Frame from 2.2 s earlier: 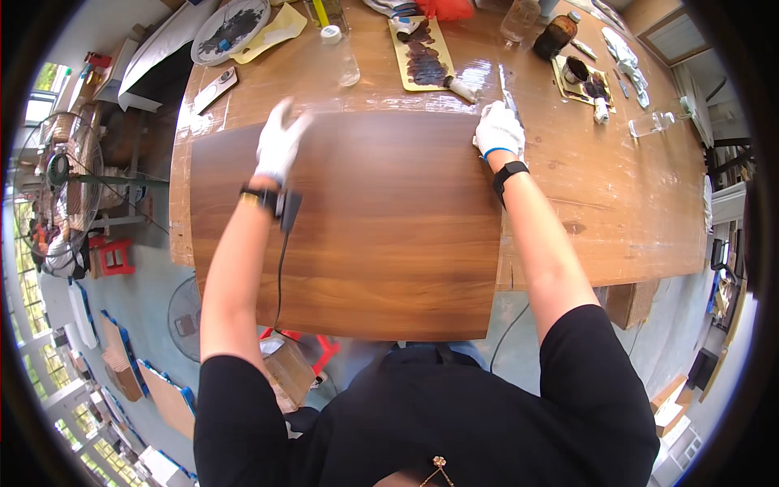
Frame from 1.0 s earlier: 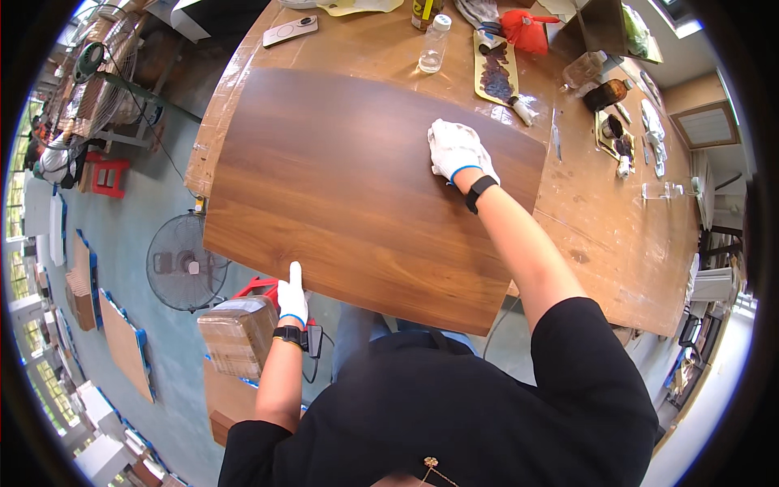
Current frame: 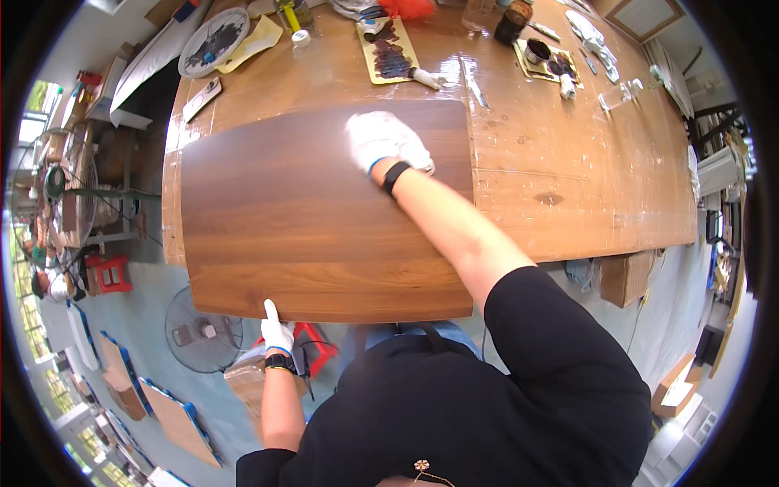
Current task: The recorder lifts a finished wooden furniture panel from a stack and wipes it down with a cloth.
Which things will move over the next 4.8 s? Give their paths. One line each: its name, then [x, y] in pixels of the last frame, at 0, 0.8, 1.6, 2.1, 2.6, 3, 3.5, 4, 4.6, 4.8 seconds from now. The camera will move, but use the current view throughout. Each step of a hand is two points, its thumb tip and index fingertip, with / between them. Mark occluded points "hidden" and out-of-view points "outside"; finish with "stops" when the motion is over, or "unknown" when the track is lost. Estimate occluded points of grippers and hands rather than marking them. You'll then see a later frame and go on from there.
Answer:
white wiping cloth: [392, 139] [456, 266] [471, 321] [518, 248] [554, 202] [546, 194] [576, 162] [515, 115] [522, 119] [522, 119]
right hand: [363, 133]/[366, 135] [435, 260]/[428, 261] [480, 301]/[477, 300] [526, 226]/[527, 224] [553, 197]/[561, 188] [547, 186]/[552, 181] [586, 141]/[604, 143] [522, 106]/[531, 103] [432, 82]/[429, 68] [407, 81]/[407, 78]

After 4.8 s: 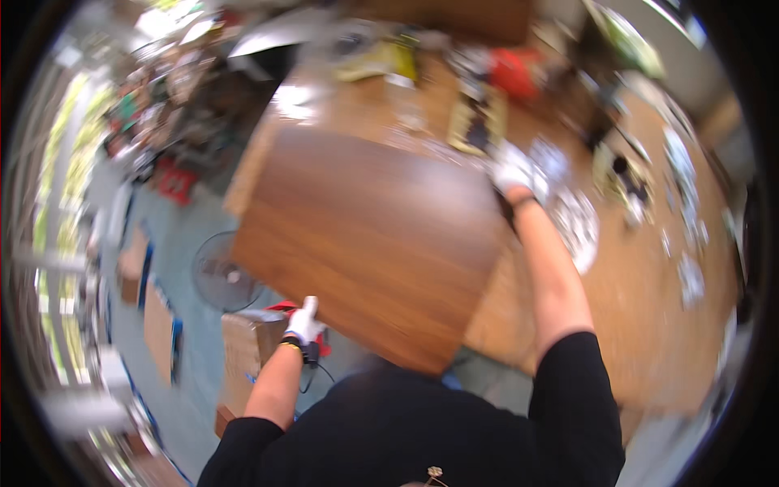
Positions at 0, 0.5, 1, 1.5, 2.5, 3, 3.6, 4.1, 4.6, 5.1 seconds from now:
brown wood-grain panel: [371, 237] [379, 232] [376, 225] [379, 226] [373, 232] [363, 225] [363, 225] [356, 213] [345, 211] [351, 217]
rolled cloth stain dauber with dark tip: [499, 156] [515, 168] [517, 329] [423, 354] [436, 310] [365, 233] [222, 231] [225, 248] [235, 258] [239, 259]
left hand: [312, 297]/[323, 298] [327, 294]/[331, 295] [329, 287]/[342, 288] [290, 266]/[310, 268] [274, 257]/[288, 258] [270, 272]/[277, 270] [264, 254]/[275, 253] [264, 253]/[280, 259] [257, 255]/[274, 261] [266, 259]/[282, 263]
right hand: [492, 156]/[495, 152] [517, 164]/[528, 172] [524, 322]/[534, 319] [436, 344]/[446, 345] [456, 307]/[460, 308] [386, 231]/[397, 219] [229, 234]/[235, 221] [235, 250]/[238, 243] [244, 257]/[249, 256] [247, 260]/[251, 258]

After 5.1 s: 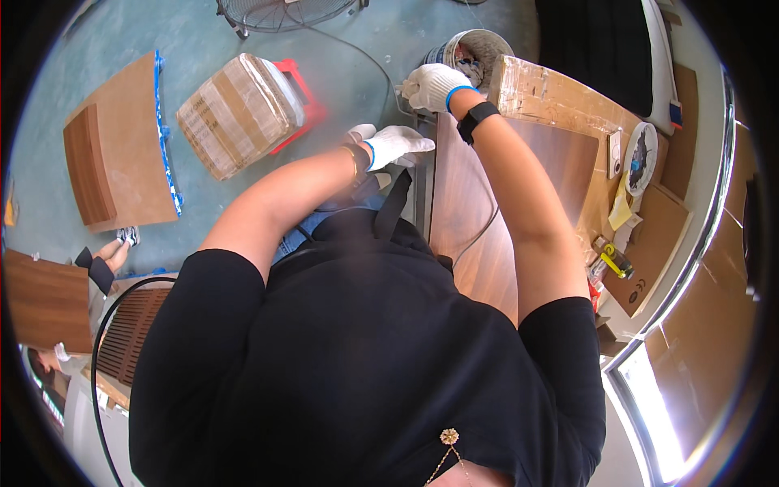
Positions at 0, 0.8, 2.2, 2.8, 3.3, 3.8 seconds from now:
brown wood-grain panel: [509, 213] [509, 213] [509, 213] [480, 230] stops
rolled cloth stain dauber with dark tip: [410, 89] [409, 87] [429, 342] [402, 325] [400, 325] [400, 343]
left hand: [434, 145]/[425, 148] [423, 135]/[416, 137] [426, 167]/[416, 172] [447, 178]/[429, 171] [452, 183]/[430, 172] [439, 176]/[414, 159]
right hand: [411, 100]/[406, 90] [410, 95]/[413, 91] [433, 349]/[432, 349] [404, 328]/[403, 329] [401, 323]/[398, 322] [405, 340]/[402, 341]

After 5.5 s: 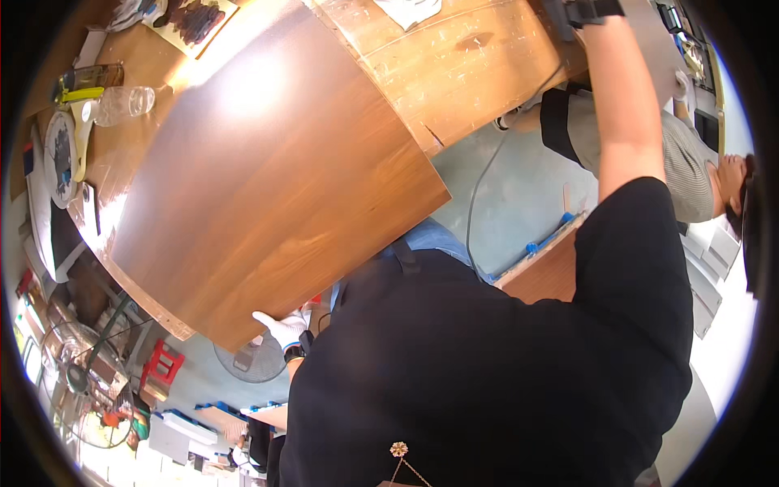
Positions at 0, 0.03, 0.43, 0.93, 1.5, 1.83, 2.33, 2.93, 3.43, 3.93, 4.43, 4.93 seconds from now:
brown wood-grain panel: [278, 183] [278, 184] [272, 196] [263, 192] [260, 192] [262, 192] [262, 193] [257, 195] [261, 200] stops
rolled cloth stain dauber with dark tip: hidden hidden outside outside outside outside outside outside [188, 26] outside outside outside
left hand: [252, 320]/[270, 301] [252, 316]/[269, 299] [255, 313]/[263, 294] [263, 312]/[274, 293] [263, 319]/[274, 301] [262, 318]/[274, 300] [263, 317]/[275, 298] [267, 316]/[276, 294] [272, 312]/[279, 294] [267, 309]/[277, 292] stops

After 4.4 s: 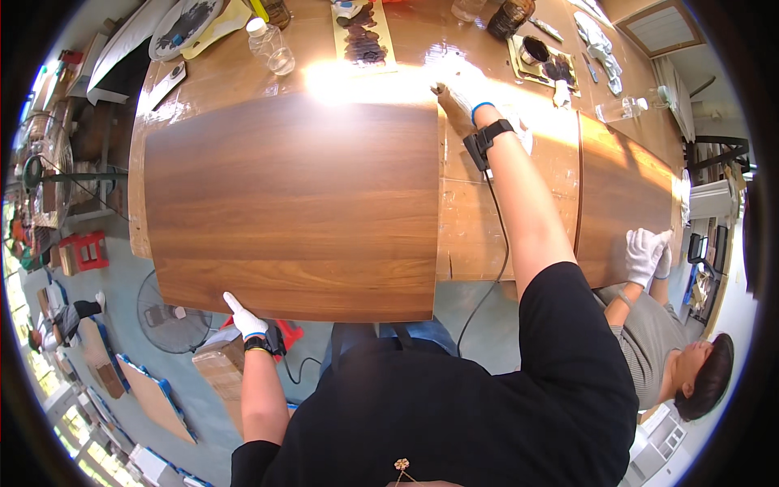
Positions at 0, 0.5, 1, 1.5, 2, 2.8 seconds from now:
rolled cloth stain dauber with dark tip: [441, 83] [447, 105] [442, 157] [442, 115] [454, 180] [454, 171]
left hand: [224, 294]/[240, 288] [221, 297]/[237, 291] [220, 295]/[236, 292] [220, 293]/[235, 290] [219, 293]/[233, 289] [207, 291]/[219, 289]
right hand: [435, 78]/[441, 73] [446, 99]/[455, 107] [443, 152]/[447, 147] [438, 122]/[447, 116] [446, 189]/[449, 182] [448, 176]/[457, 168]

